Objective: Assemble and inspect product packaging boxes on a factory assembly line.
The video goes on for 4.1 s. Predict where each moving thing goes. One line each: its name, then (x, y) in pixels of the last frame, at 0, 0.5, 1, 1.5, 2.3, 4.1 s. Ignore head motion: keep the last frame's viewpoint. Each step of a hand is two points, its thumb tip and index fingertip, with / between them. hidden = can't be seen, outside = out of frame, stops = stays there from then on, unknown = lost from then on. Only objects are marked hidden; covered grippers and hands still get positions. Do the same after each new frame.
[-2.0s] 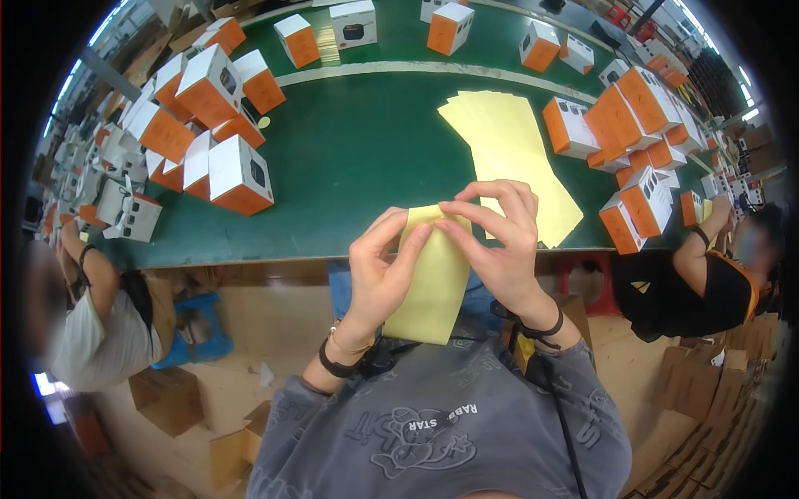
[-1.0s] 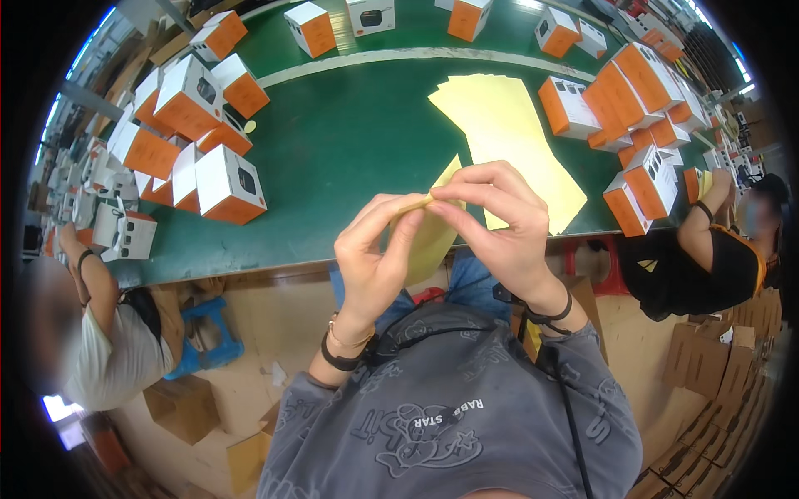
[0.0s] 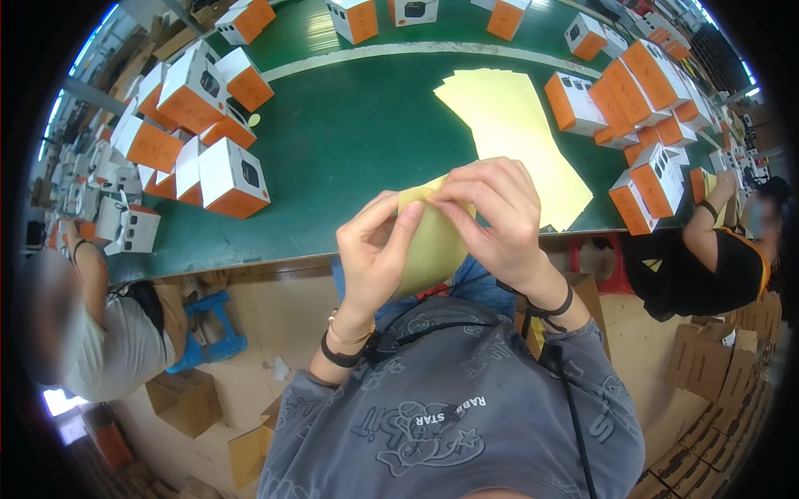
yellow sticker backing sheet: (431, 243) (430, 229) (428, 231) (429, 248) (397, 228) (369, 260)
white and orange product box: (353, 19) (353, 19) (353, 19) (353, 19) (425, 8) (432, 193)
left hand: (418, 209)/(428, 196) (418, 209)/(424, 193) (417, 212)/(420, 199) (408, 202)/(408, 171) (376, 206)/(369, 183) (390, 202)/(387, 188)
right hand: (442, 202)/(449, 194) (444, 204)/(441, 192) (434, 206)/(444, 196) (429, 199)/(439, 191) (423, 12)/outside (412, 193)/(417, 184)

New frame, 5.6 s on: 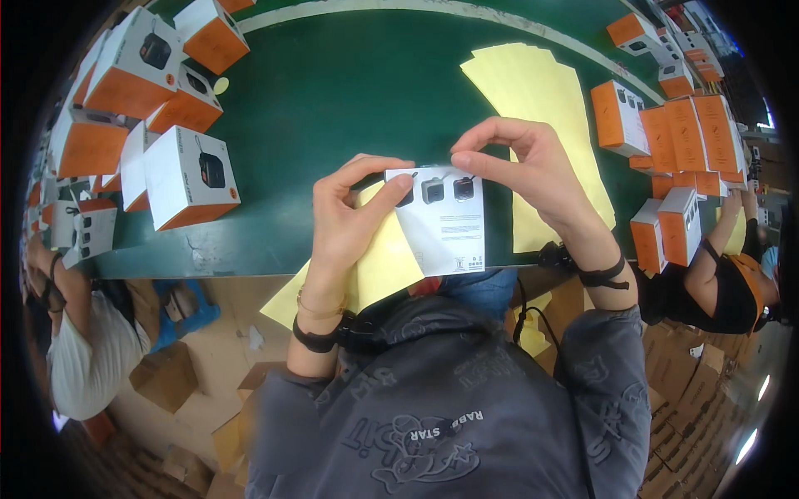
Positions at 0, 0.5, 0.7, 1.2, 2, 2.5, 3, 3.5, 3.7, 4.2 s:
clear round seal sticker: (442, 160) (432, 169) (431, 169) (431, 169) (431, 169) (429, 170) (430, 168) (431, 167) (456, 108) (432, 166)
right hand: (459, 161)/(457, 156) (452, 172)/(451, 167) (451, 173)/(448, 168) (448, 170)/(449, 160) (451, 170)/(451, 162) (446, 173)/(446, 166) (448, 170)/(446, 161) (448, 175)/(452, 161) (462, 158)/(467, 132) (449, 170)/(450, 163)

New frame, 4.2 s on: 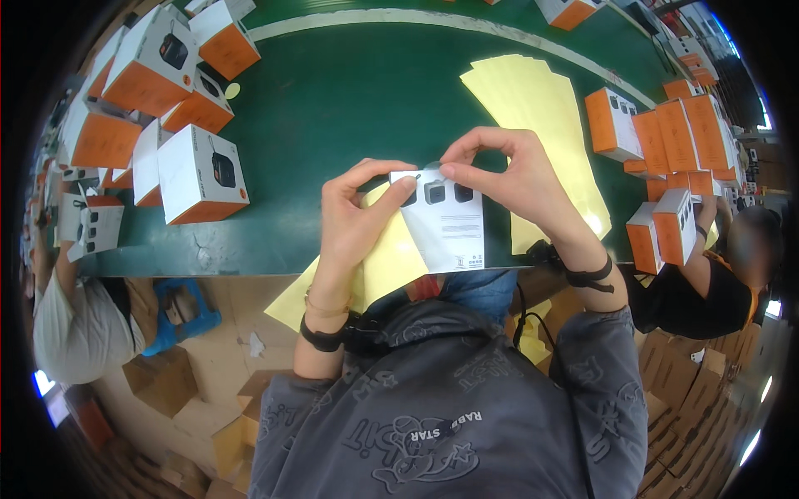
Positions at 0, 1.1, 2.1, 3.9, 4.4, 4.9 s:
yellow sticker backing sheet: (381, 261) (382, 262) (378, 260) (467, 272) (467, 308) (464, 285)
white and orange product box: (439, 221) (436, 222) (451, 243) outside stops
left hand: (411, 183)/(415, 170) (410, 184)/(413, 169) (411, 180)/(412, 168) (430, 162)/(438, 143) (459, 260)/(462, 233) (454, 249)/(459, 256)
right hand: (448, 173)/(449, 166) (448, 181)/(452, 167) (442, 186)/(432, 168) (484, 277)/(521, 186) (518, 284)/(571, 205) (497, 264)/(501, 250)

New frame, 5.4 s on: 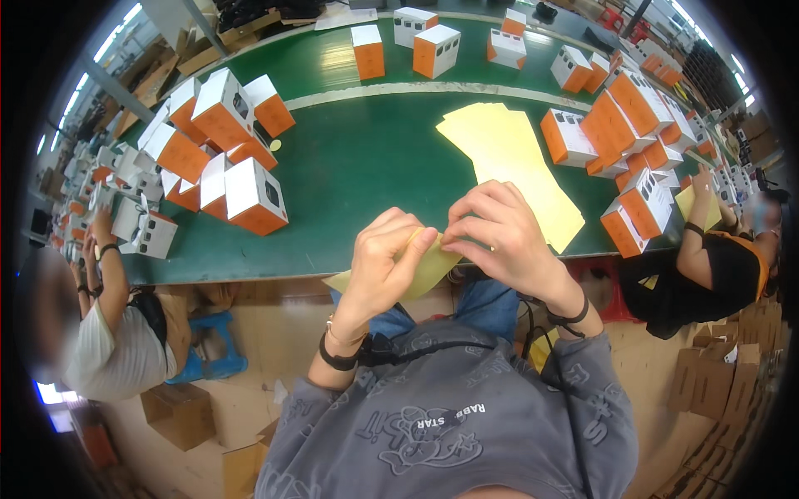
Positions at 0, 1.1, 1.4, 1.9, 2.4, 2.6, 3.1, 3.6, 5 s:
yellow sticker backing sheet: (427, 267) (427, 272) (426, 276) (424, 247) (427, 255) (429, 247) (430, 258) (429, 262) (425, 267)
left hand: (433, 230)/(425, 241) (427, 235)/(423, 246) (436, 248)/(432, 251) (400, 220)/(416, 228) (416, 227)/(423, 224) (420, 227)/(427, 226) (423, 233)/(428, 226) stops
right hand: (455, 247)/(458, 239) (449, 249)/(451, 239) (453, 260)/(455, 250) (444, 244)/(449, 226) (447, 237)/(452, 226) (440, 234)/(443, 222) (440, 234)/(442, 227) (439, 235)/(445, 229) (439, 239)/(444, 234)

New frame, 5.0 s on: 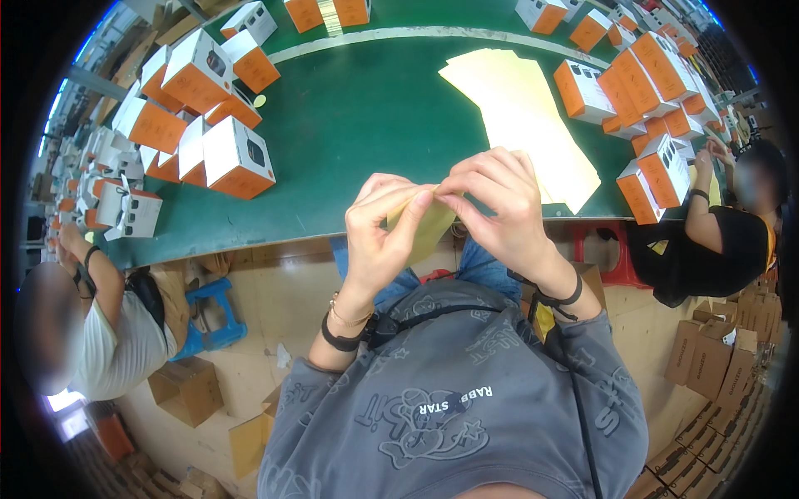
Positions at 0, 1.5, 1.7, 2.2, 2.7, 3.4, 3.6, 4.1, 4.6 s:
yellow sticker backing sheet: (429, 227) (426, 223) (427, 221) (425, 225) (419, 226) (422, 229) (415, 231) (421, 229) (418, 239)
left hand: (427, 195)/(430, 186) (425, 195)/(428, 191) (427, 198)/(429, 193) (425, 198)/(429, 197) (405, 185)/(418, 214) (411, 184)/(427, 207) (406, 182)/(425, 200) (414, 188)/(425, 207) (408, 179)/(427, 199)
right hand: (446, 194)/(451, 190) (442, 194)/(448, 190) (442, 199)/(450, 192) (442, 200)/(452, 196) (439, 202)/(443, 184) (439, 205)/(439, 198) (440, 211)/(441, 201) (436, 205)/(433, 188) (442, 203)/(431, 194)

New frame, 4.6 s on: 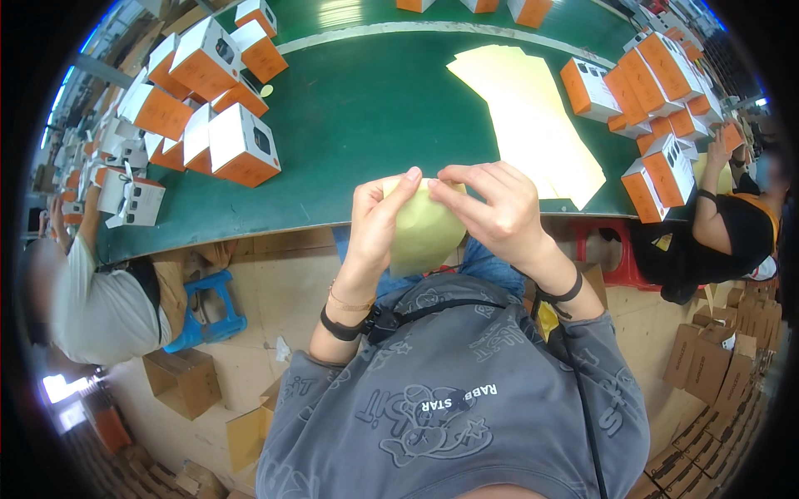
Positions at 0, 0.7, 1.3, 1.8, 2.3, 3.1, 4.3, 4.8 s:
yellow sticker backing sheet: (424, 230) (419, 211) (336, 214) (251, 123) (337, 238) (370, 201) (422, 219) (423, 217)
white and orange product box: (207, 59) (207, 59) (207, 59) (198, 58) (386, 121) (430, 156) (448, 194) (448, 191)
clear round seal sticker: hidden hidden hidden hidden hidden (467, 105) (434, 138) (431, 147)
left hand: (415, 169)/(434, 189) (402, 162)/(420, 181) (297, 119)/(307, 146) (214, 56)/(176, 80) (430, 152)/(386, 111) (405, 127)/(387, 113) (413, 165)/(414, 154) (418, 166)/(416, 155)
right hand: (449, 194)/(439, 184) (443, 198)/(444, 192) (517, 134)/(518, 124) (518, 144)/(526, 102) (451, 116)/(480, 66) (477, 106)/(480, 103) (447, 139)/(446, 136) (441, 146)/(439, 141)

